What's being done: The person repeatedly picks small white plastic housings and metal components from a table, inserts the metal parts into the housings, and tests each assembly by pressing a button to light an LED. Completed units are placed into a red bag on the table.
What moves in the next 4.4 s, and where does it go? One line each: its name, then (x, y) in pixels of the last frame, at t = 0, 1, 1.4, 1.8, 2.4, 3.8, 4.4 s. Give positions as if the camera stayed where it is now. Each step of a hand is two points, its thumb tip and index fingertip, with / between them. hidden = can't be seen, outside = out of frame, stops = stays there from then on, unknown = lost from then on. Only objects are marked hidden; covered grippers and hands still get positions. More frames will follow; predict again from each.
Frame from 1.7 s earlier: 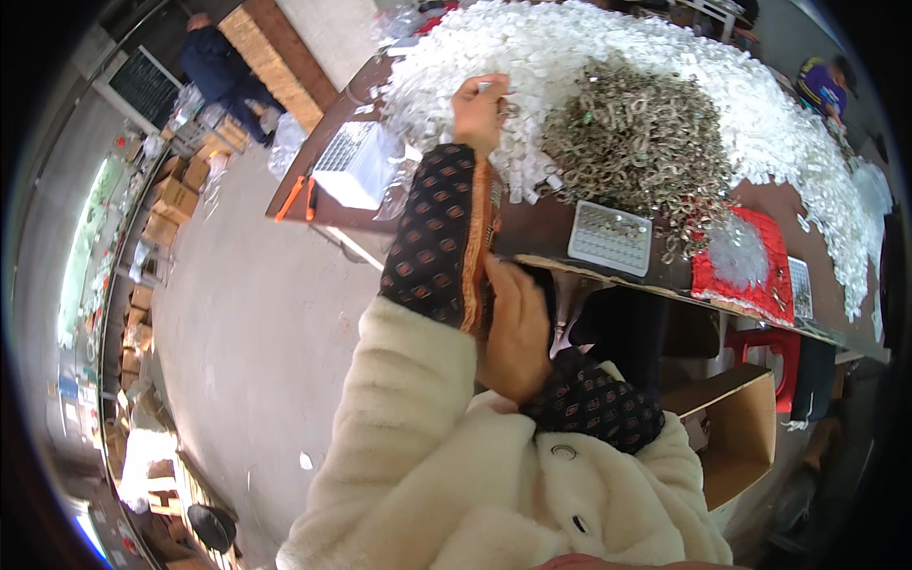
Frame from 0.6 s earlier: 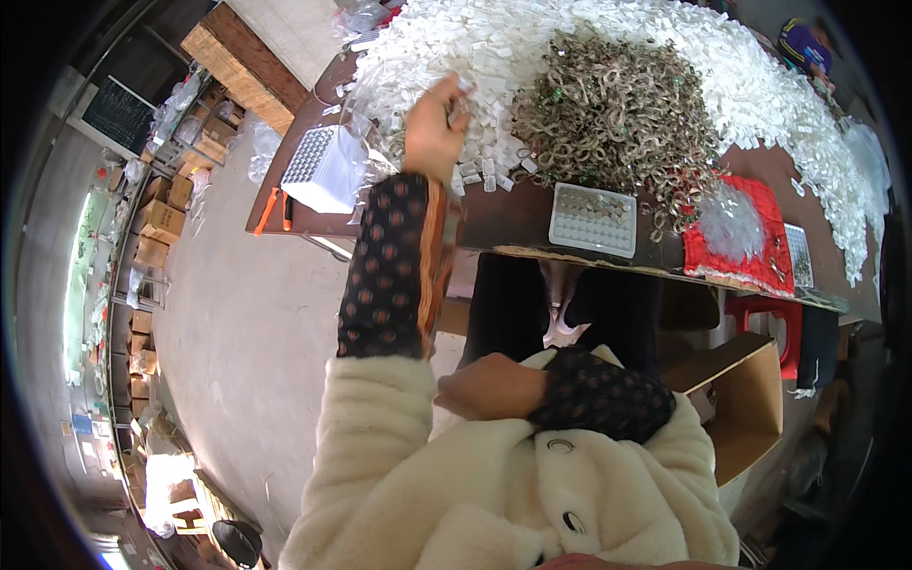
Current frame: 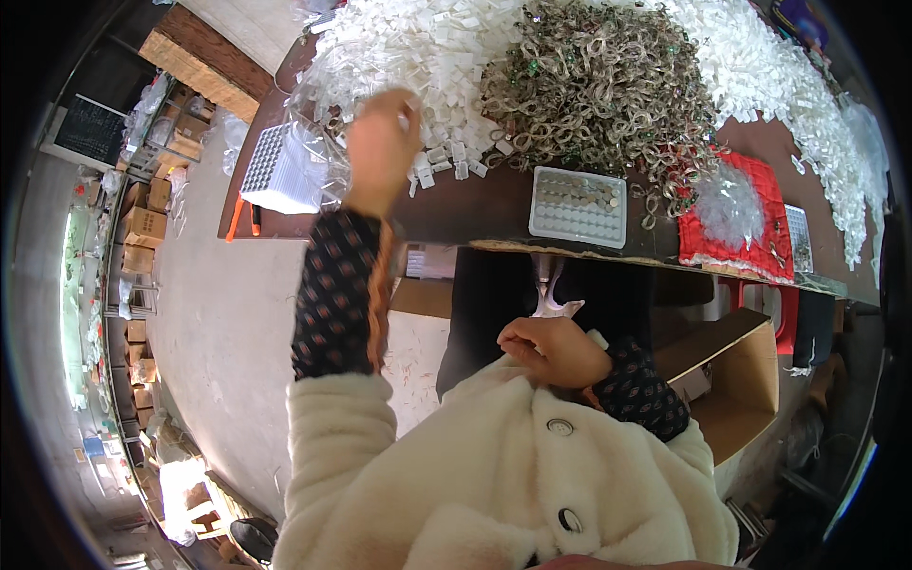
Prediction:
white plastic battery housing: hidden (581, 265) (587, 273) (578, 260) (545, 255) (533, 243) (529, 227)
coiled LED wire string with circuit board: hidden hidden (682, 211) (685, 202) (567, 269) (547, 272) (541, 279)
left hand: (416, 108)/(406, 101) (569, 285)/(566, 267) (578, 295)/(583, 273) (570, 274)/(577, 257) (555, 282)/(544, 255) (530, 265)/(525, 253) (518, 242)/(522, 233)
right hand: (509, 352)/(506, 344) (583, 270)/(584, 266) (667, 213)/(688, 211) (685, 208)/(689, 196) (580, 277)/(574, 255) (551, 283)/(552, 263) (606, 214)/(609, 202)

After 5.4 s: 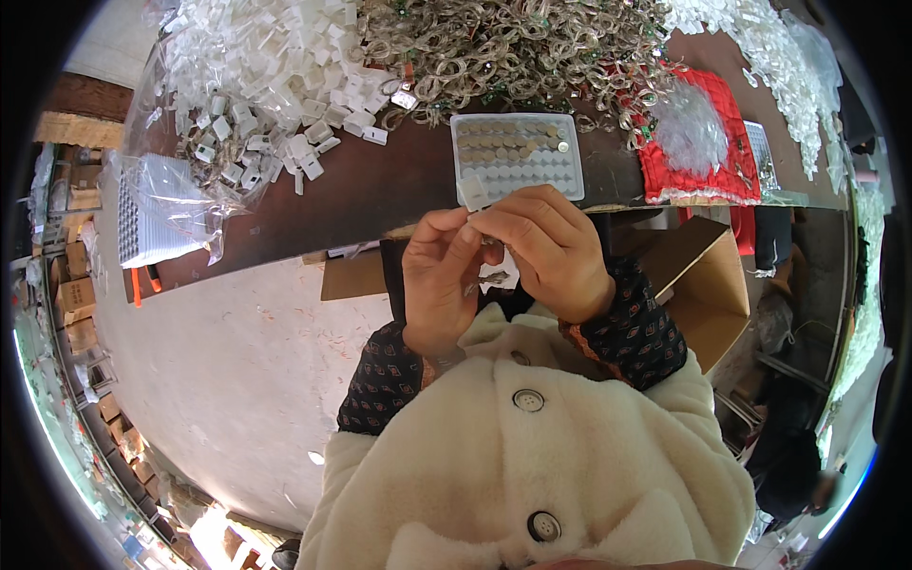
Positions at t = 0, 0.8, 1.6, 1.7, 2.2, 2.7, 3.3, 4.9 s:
white plastic battery housing: (473, 197) (450, 197) (490, 236) (499, 242) (502, 258) (485, 261) (497, 259) (491, 265)
coiled LED wire string with circuit board: (489, 279) (477, 279) (483, 314) (484, 317) (485, 320) (479, 315) (496, 313) (489, 318)
left hand: (466, 231)/(466, 213) (446, 231)/(444, 213) (467, 253)/(477, 243) (475, 254)/(485, 252) (469, 257)/(484, 259) (461, 250)/(485, 250) (460, 254)/(495, 262) (471, 270)/(473, 263)
right hand: (502, 233)/(486, 212) (479, 215)/(476, 207) (515, 244)/(506, 223) (502, 231)/(493, 221) (517, 254)/(504, 232) (498, 272)/(492, 267) (524, 266)/(512, 263) (516, 276)/(485, 248)

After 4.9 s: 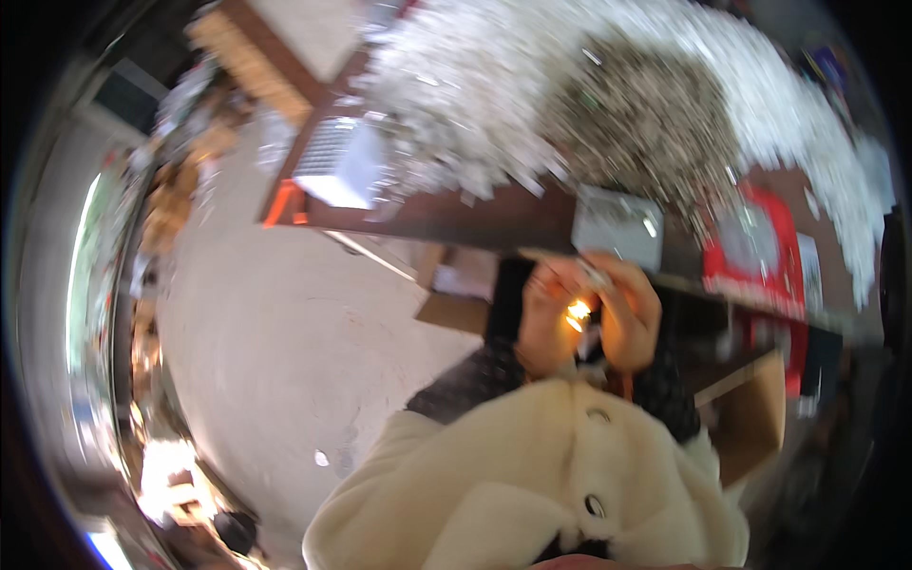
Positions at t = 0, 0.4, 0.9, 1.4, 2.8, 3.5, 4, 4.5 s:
white plastic battery housing: (590, 272) (579, 288) (574, 283) (573, 285) (597, 288) (603, 281) (618, 288) (613, 290)
coiled LED wire string with circuit board: (577, 313) (567, 327) (563, 324) (561, 326) (579, 324) (587, 316) (597, 320) (588, 322)
left hand: (577, 273)/(578, 273) (563, 288)/(571, 279) (556, 283)/(570, 276) (549, 282)/(568, 276) (584, 277)/(591, 283) (588, 267)/(601, 279) (604, 282)/(613, 275) (598, 284)/(604, 276)
right hand: (604, 282)/(591, 256) (595, 294)/(582, 278) (586, 294)/(579, 276) (589, 294)/(579, 281) (721, 279)/(726, 268) (731, 260)/(734, 254) (667, 277)/(663, 266) (625, 286)/(623, 278)

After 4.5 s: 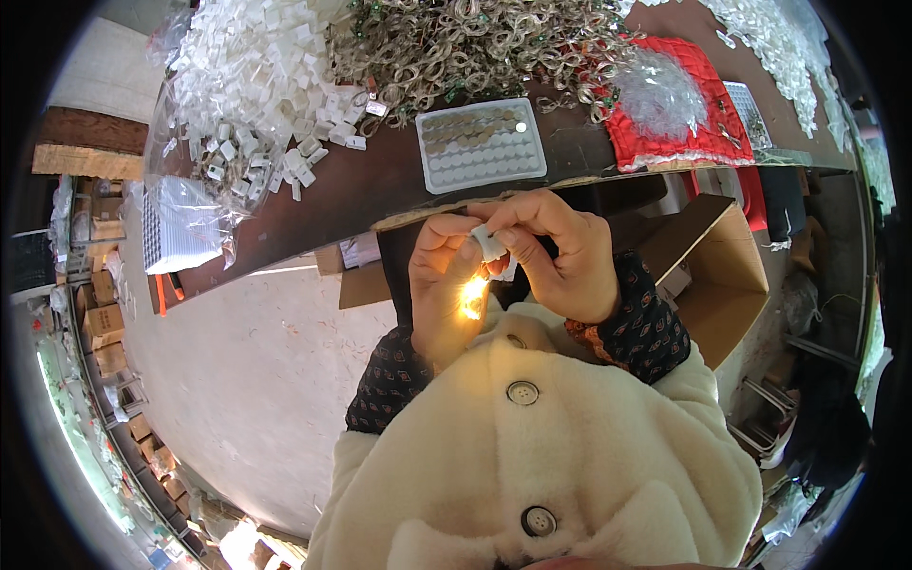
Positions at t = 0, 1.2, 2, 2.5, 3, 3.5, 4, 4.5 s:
white plastic battery housing: (489, 242) (543, 247) (642, 298) hidden hidden hidden hidden hidden
coiled LED wire string with circuit board: (472, 295) (547, 295) hidden hidden hidden hidden hidden hidden
left hand: (465, 242)/(473, 225) (539, 251)/(546, 237) (667, 300)/(671, 287) (751, 357)/(761, 356) (687, 251)/(690, 195) (680, 298)/(689, 285) (727, 281)/(736, 283) (677, 286)/(677, 259)
right hand: (503, 231)/(495, 222) (683, 86)/(680, 80) (722, 31)/(721, 30) outside unknown

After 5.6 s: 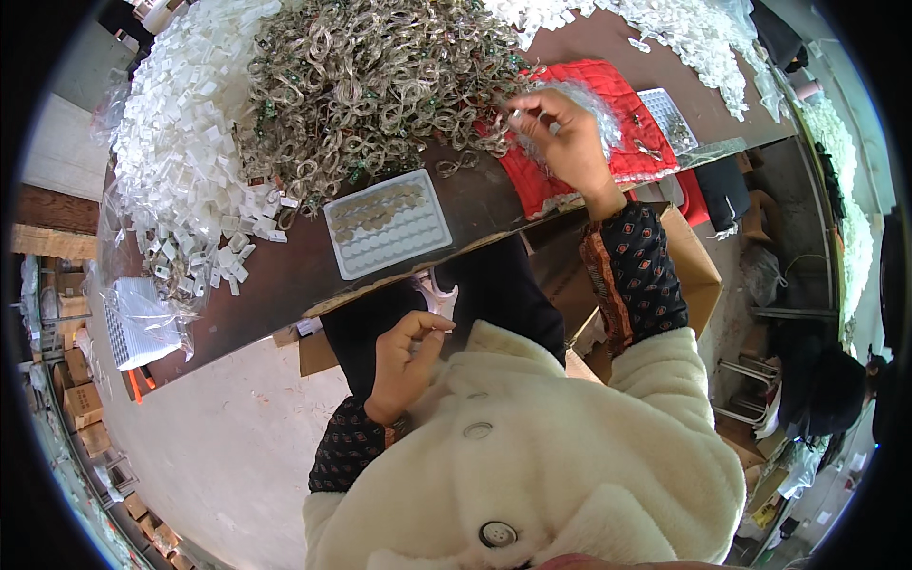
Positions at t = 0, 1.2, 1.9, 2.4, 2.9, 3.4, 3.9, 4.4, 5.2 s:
white plastic battery housing: hidden hidden hidden (355, 300) (369, 325) (340, 330) (326, 330) (324, 339) (326, 319)
coiled LED wire string with circuit board: (504, 125) (394, 302) (384, 300) (400, 331) (415, 360) (416, 343) (409, 354) (411, 362) (395, 343)
left hand: (437, 333)/(445, 326) (390, 312)/(393, 299) (270, 238)/(266, 233) (345, 303)/(350, 299) (363, 344)/(363, 316) (361, 351)/(336, 325) (346, 360)/(325, 337) (349, 360)/(320, 349) (339, 339)/(318, 335)
right hand: (516, 120)/(511, 106) (414, 304)/(395, 289) (399, 298)/(392, 289) (393, 312)/(382, 298) (395, 319)/(382, 312) (381, 343)/(369, 333) (374, 361)/(356, 342) (376, 365)/(357, 350) (376, 341)/(369, 329)

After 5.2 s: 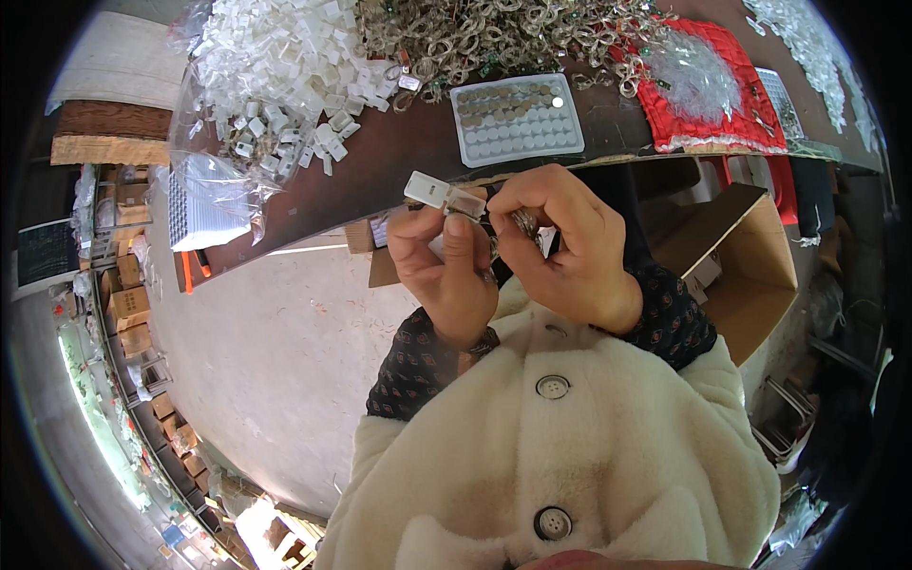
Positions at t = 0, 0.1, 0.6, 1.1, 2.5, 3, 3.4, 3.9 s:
white plastic battery housing: (443, 195) (441, 196) (429, 209) (432, 211) (474, 169) (476, 163) (484, 162) (466, 166)
coiled LED wire string with circuit board: (526, 228) (520, 232) (518, 229) (530, 241) (509, 220) (500, 228) (505, 234) (497, 217)
left hand: (454, 219)/(429, 212) (453, 219)/(425, 213) (438, 238)/(421, 226) (443, 235)/(421, 226) (463, 185)/(472, 181) (473, 191)/(470, 176) (479, 193)/(477, 180) (457, 185)/(457, 176)
right hand: (501, 224)/(502, 205) (494, 228)/(502, 206) (489, 239)/(496, 216) (489, 227)/(514, 226) (560, 108)/(550, 93) (517, 201)/(498, 175) (512, 203)/(488, 176) (530, 124)/(515, 109)

